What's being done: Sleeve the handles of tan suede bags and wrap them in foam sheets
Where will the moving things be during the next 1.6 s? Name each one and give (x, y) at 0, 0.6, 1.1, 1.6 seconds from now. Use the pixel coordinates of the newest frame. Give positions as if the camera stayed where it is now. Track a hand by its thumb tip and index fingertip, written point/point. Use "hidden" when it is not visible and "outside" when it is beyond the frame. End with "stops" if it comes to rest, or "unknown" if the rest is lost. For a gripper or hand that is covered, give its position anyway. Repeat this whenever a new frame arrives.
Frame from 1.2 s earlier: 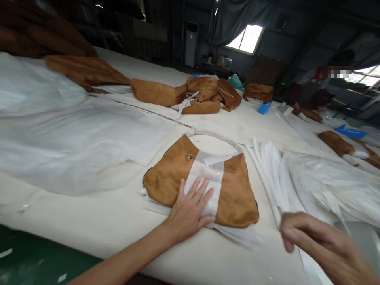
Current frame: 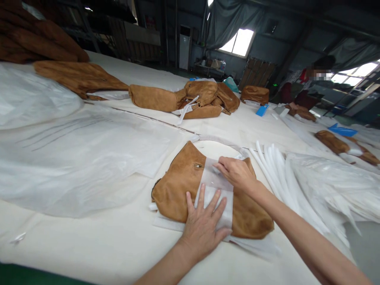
piece of clear tape: (216, 176) (217, 185) (218, 193) (218, 193)
left hand: (227, 230)/(226, 200) (210, 202)/(216, 181) (210, 212)/(216, 187) (174, 169)/(169, 160)
right hand: (211, 172)/(217, 171) (209, 205)/(207, 181) (218, 205)/(217, 181) (269, 190)/(267, 188)

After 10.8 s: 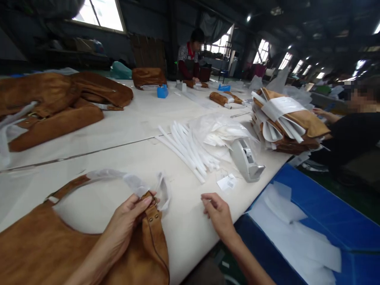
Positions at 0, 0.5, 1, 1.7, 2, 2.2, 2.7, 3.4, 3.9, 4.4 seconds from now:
white barcode hang tag with string: (226, 183) (224, 184) (202, 187) hidden hidden hidden (183, 211) (180, 215) (173, 217) (160, 225)
left hand: (157, 199)/(154, 195) (152, 198)/(147, 202) (142, 203)/(148, 197) (139, 203)/(144, 197) (137, 204)/(141, 195) (137, 205)/(141, 197) (135, 208)/(143, 195) (133, 209)/(137, 202) (133, 210)/(137, 202) (130, 207)/(125, 212)
right hand: (204, 201)/(200, 198) (228, 173)/(230, 176) (190, 172)/(193, 177) (153, 199)/(163, 207) (151, 204)/(150, 209) (150, 207)/(147, 210) (145, 211)/(153, 211) (154, 208)/(157, 209) (144, 213)/(147, 215) (144, 209)/(151, 216)

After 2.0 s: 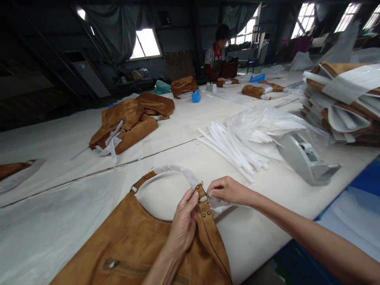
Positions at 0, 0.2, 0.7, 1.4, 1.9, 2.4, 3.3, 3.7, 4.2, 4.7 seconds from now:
white barcode hang tag with string: hidden hidden (238, 205) (236, 208) (229, 209) (218, 215) (233, 216) (224, 199) (233, 188) (207, 182)
left hand: (201, 194)/(200, 187) (200, 194)/(199, 188) (200, 197)/(202, 186) (198, 197)/(198, 192) (198, 198)/(198, 191) (196, 195)/(191, 199) (198, 194)/(201, 199) (195, 187)/(195, 194) (196, 177)/(197, 186) (199, 185)/(196, 173)
right hand: (209, 195)/(209, 199) (209, 197)/(206, 200) (206, 200)/(212, 202) (214, 199)/(215, 200) (207, 202)/(207, 204) (207, 198)/(212, 205) (207, 197)/(208, 198) (225, 210)/(218, 195) (227, 192)/(231, 192) (210, 183)/(213, 188)

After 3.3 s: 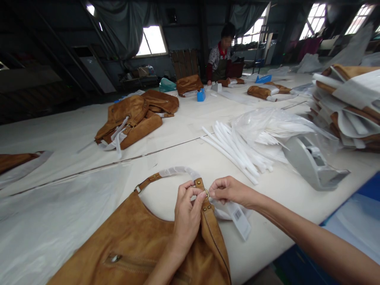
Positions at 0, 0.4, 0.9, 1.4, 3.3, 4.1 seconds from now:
tan suede bag with zipper pocket: (142, 249) (142, 249) (142, 249) (142, 249) (142, 249) (150, 266)
white barcode hang tag with string: (239, 216) (227, 200) (236, 189) (210, 180) (226, 170) (226, 170)
left hand: (202, 192)/(205, 197) (200, 186)/(200, 193) (201, 175)/(202, 184) (204, 184)/(201, 172) (190, 219)/(190, 172) (163, 184)/(161, 182)
right hand: (211, 196)/(212, 197) (228, 210)/(221, 194) (231, 192)/(235, 192) (216, 182)/(218, 188) (216, 209)/(216, 198) (207, 185)/(208, 185)

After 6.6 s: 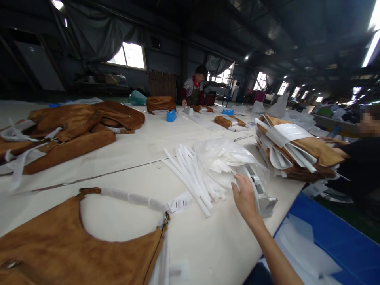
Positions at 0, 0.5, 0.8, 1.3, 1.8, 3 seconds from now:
tan suede bag with zipper pocket: (65, 253) (65, 253) (65, 253) (65, 253) outside outside
small white foam sleeve: hidden (220, 203) outside (212, 240) (195, 208) (173, 228)
right hand: (234, 183)/(231, 177) (230, 208)/(233, 206) (194, 270)/(193, 257) (216, 233)/(215, 224) (195, 201)/(196, 200) (176, 212)/(170, 213)

